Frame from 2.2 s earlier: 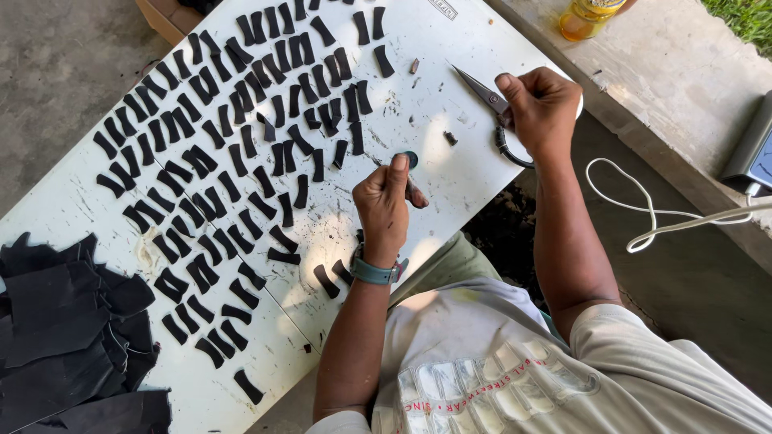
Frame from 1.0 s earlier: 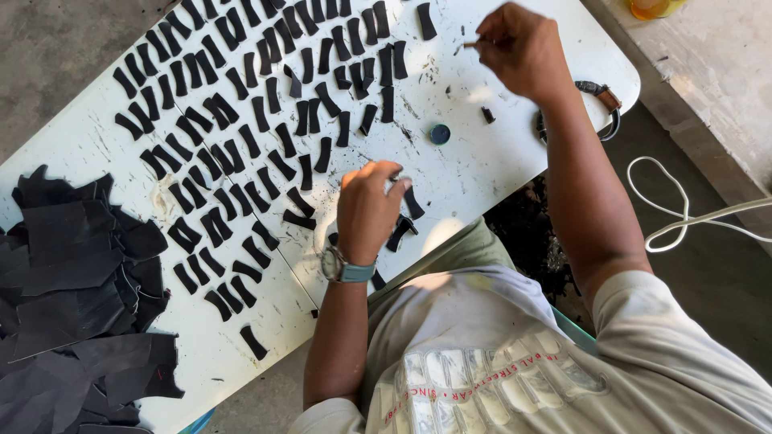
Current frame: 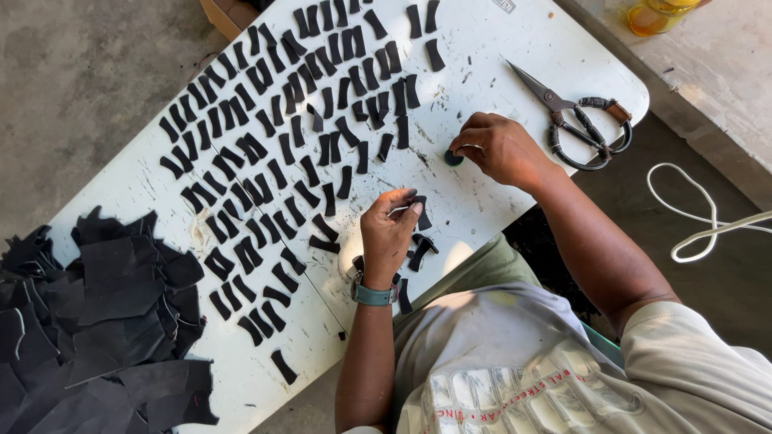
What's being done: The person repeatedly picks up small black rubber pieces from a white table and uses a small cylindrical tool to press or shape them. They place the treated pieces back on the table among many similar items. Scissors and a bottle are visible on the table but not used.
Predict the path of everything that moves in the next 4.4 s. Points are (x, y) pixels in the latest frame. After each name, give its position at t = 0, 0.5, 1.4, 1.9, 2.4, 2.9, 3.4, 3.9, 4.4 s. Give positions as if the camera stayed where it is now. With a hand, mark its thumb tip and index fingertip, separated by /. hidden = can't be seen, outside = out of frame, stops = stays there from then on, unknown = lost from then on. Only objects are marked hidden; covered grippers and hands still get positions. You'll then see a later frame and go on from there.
small brown cylindrical tool: hidden hidden (417, 169) (416, 166) (414, 157) (369, 105) (420, 181) (417, 199) (409, 172)
small black rubber piece: (417, 207) (416, 203) (401, 178) (395, 171) (388, 176) (406, 186) (384, 175) (388, 179) (402, 185)
left hand: (418, 204)/(414, 191) (417, 197)/(412, 185) (406, 181)/(379, 158) (396, 177)/(368, 161) (382, 171)/(367, 163) (419, 186)/(396, 170) (385, 192)/(368, 166) (386, 200)/(373, 166) (398, 206)/(386, 174)
right hand: (459, 153)/(453, 147) (463, 156)/(456, 150) (429, 174)/(429, 130) (428, 173)/(424, 134) (424, 163)/(422, 150) (380, 105)/(396, 80) (425, 188)/(429, 172) (427, 209)/(448, 173) (418, 179)/(441, 149)

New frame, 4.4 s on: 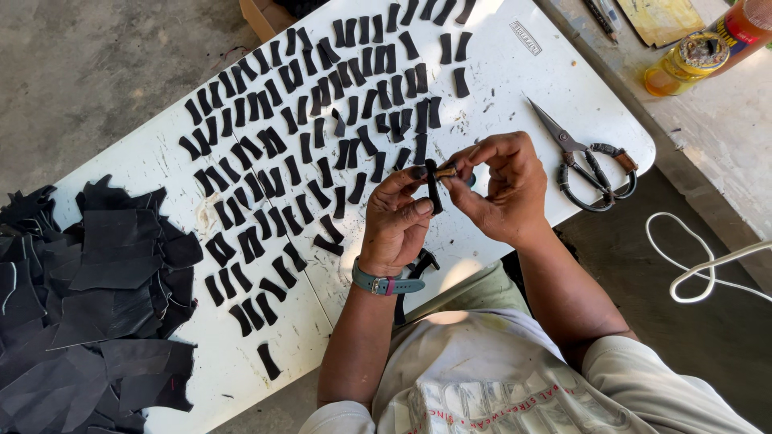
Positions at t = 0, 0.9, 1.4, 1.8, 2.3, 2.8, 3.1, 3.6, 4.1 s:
small brown cylindrical tool: (445, 172) (455, 175) (461, 177) (448, 172) (453, 187) (455, 193) (458, 200) (446, 193) (463, 167)
small black rubber piece: (433, 186) (418, 187) (434, 197) (434, 194) (423, 179) (423, 182) (421, 183) (430, 188) (414, 174)
left hand: (426, 205)/(419, 174) (410, 189)/(404, 173) (424, 190)/(403, 169) (424, 189)/(403, 171) (421, 199)/(407, 167) (421, 200)/(406, 169) (417, 200)/(404, 168) (425, 205)/(415, 173) (415, 193)/(407, 158)
right hand: (450, 181)/(480, 155) (473, 176)/(469, 170) (470, 186)/(476, 165) (455, 180)/(469, 151) (457, 197)/(470, 173) (459, 202)/(484, 169) (465, 210)/(486, 172) (453, 203)/(479, 174) (462, 179)/(473, 160)

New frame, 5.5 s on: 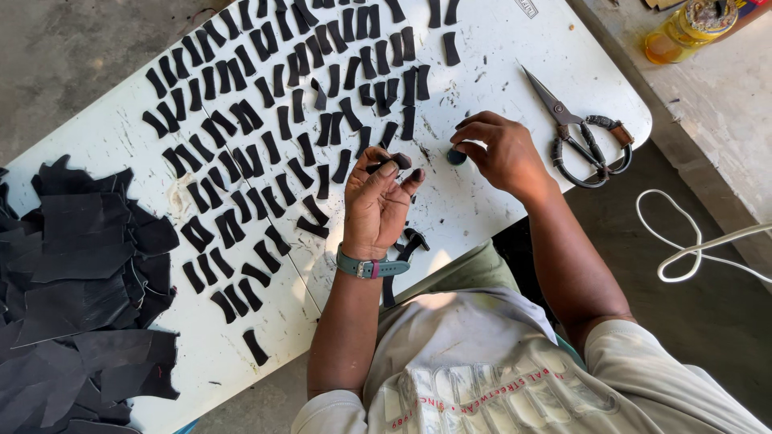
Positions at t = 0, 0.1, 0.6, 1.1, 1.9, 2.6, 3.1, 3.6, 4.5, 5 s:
small brown cylindrical tool: hidden hidden (453, 152) (431, 175) (424, 179) (424, 233) (440, 202) (416, 171) (428, 176) (435, 178)
small black rubber piece: (393, 163) (394, 164) (400, 163) (407, 166) (406, 171) (394, 163) (392, 170) (402, 177) (392, 169) (419, 179)
left hand: (391, 168)/(383, 158) (392, 169)/(384, 158) (395, 166)/(388, 146) (401, 168)/(399, 145) (399, 172)/(401, 145) (399, 174)/(370, 145) (397, 176)/(362, 155) (402, 181)/(376, 168) (399, 178)/(365, 162) (418, 179)/(399, 174)
right hand: (460, 147)/(455, 138) (460, 150)/(456, 143) (459, 159)/(462, 143) (439, 184)/(461, 155) (429, 188)/(451, 157) (430, 246)/(414, 172) (444, 215)/(430, 144) (423, 175)/(416, 123) (458, 154)/(452, 149) (444, 186)/(450, 152)

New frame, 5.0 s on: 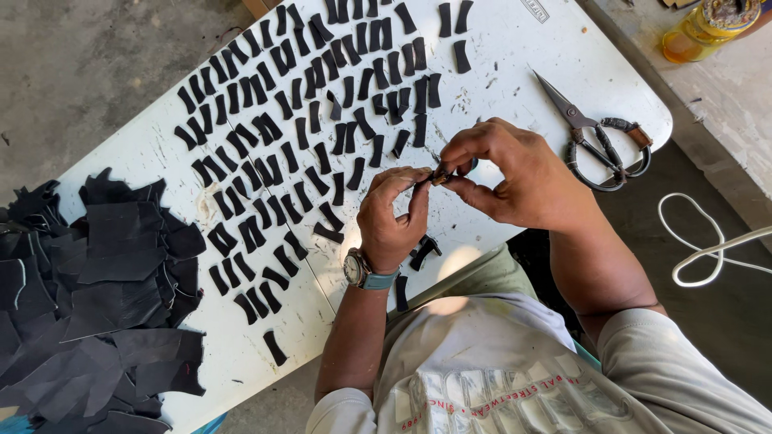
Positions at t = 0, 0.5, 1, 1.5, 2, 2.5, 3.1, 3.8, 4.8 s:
small brown cylindrical tool: (440, 178) (452, 148) (438, 161) (433, 148) (428, 184) (428, 207) (433, 157) (437, 173) (436, 174)
small black rubber piece: (426, 180) (410, 181) (417, 175) (419, 179) (416, 174) (413, 173) (420, 182) (400, 151) (413, 167)
left hand: (426, 180)/(406, 175) (411, 181)/(393, 171) (410, 189)/(402, 157) (410, 194)/(403, 162) (407, 188)/(400, 156) (405, 187)/(399, 154) (412, 198)/(404, 165) (400, 166)/(394, 146) (410, 171)/(405, 155)
right hand: (449, 186)/(454, 153) (454, 159)/(452, 142) (443, 171)/(469, 140) (439, 159)/(471, 132) (433, 191)/(462, 169) (433, 208)/(461, 189) (437, 168)/(468, 144) (440, 181)/(460, 157) (440, 178)/(469, 156)

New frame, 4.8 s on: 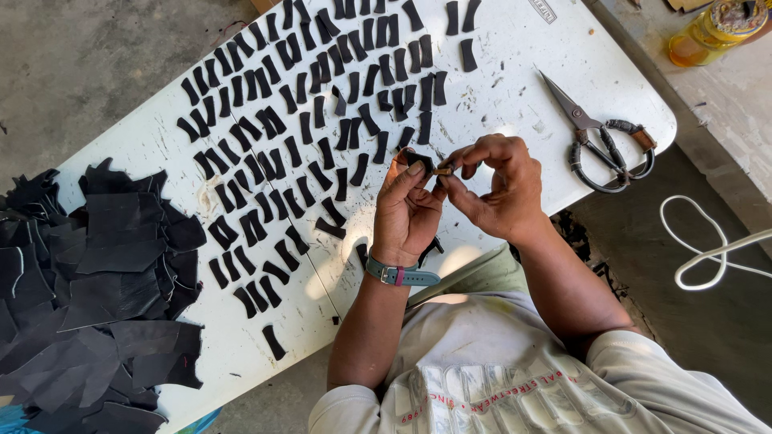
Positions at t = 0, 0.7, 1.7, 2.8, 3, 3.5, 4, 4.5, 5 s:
small brown cylindrical tool: (443, 171) (444, 161) (528, 101) (480, 134) (475, 144) (453, 157) (449, 148) (457, 145) (480, 135)
small black rubber piece: (419, 164) (426, 167) outside (387, 116) (362, 167) (316, 205) (309, 234) (297, 233) (307, 224)
small black rubber piece: hidden hidden hidden (374, 292) (374, 292) (374, 292) (374, 292) (374, 292) (385, 267)
left hand: (416, 167)/(411, 152) (424, 175)/(415, 151) (443, 2)/outside (403, 129)/(397, 120) (379, 174)/(379, 162) (345, 204)/(338, 193) (328, 231)/(326, 229) (307, 230)/(310, 221) (377, 271)/(360, 260)
right hand: (446, 175)/(477, 153) (449, 170)/(480, 140) (529, 111)/(556, 86) (480, 143)/(497, 118) (475, 153)/(492, 130) (455, 164)/(470, 144) (450, 154)/(461, 135) (459, 147)/(469, 133) (479, 140)/(492, 130)

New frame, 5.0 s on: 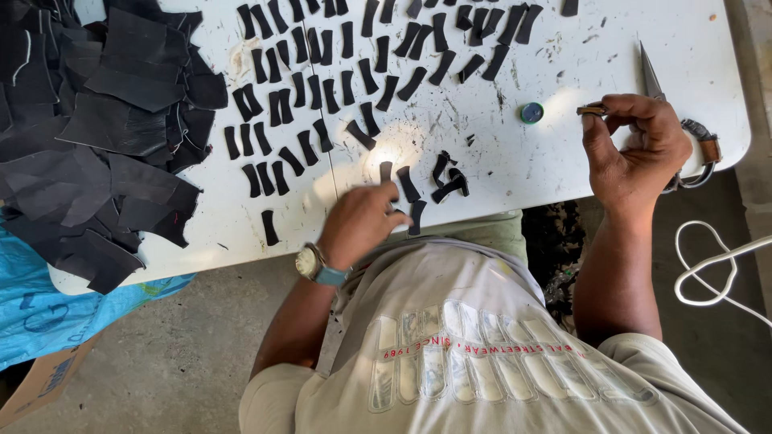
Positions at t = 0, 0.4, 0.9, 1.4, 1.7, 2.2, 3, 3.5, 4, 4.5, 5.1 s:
small brown cylindrical tool: (591, 111) (575, 117) (578, 125) (567, 118) hidden hidden (546, 127) (531, 121) (532, 125) (534, 129) (485, 164)
small black rubber piece: (386, 175) (386, 175) (404, 177) (421, 180) (416, 191) (444, 172) (507, 135) (485, 137) (455, 160) (461, 146) (460, 145)
small black rubber piece: (420, 218) (439, 199) (433, 193) (434, 217) (434, 217) (434, 217) (434, 217) (434, 217) (434, 217) (434, 217) hidden
left hand: (410, 219)/(396, 202) (451, 219)/(452, 209) (434, 186)/(427, 160) (423, 189)/(411, 175) (422, 193)/(416, 183) (442, 176)/(441, 163) (511, 137)/(504, 115) (486, 137)/(470, 123) (452, 169)/(461, 146) (457, 159)/(460, 131) (453, 157)/(457, 118)
right hand: (588, 117)/(606, 110) (575, 121)/(591, 117) (578, 128)/(581, 118) (567, 118)/(568, 110) (550, 120)/(548, 115) (558, 117)/(557, 109) (552, 137)/(576, 96) (532, 131)/(552, 91) (544, 126)/(543, 118) (537, 138)/(543, 125) (486, 176)/(516, 152)

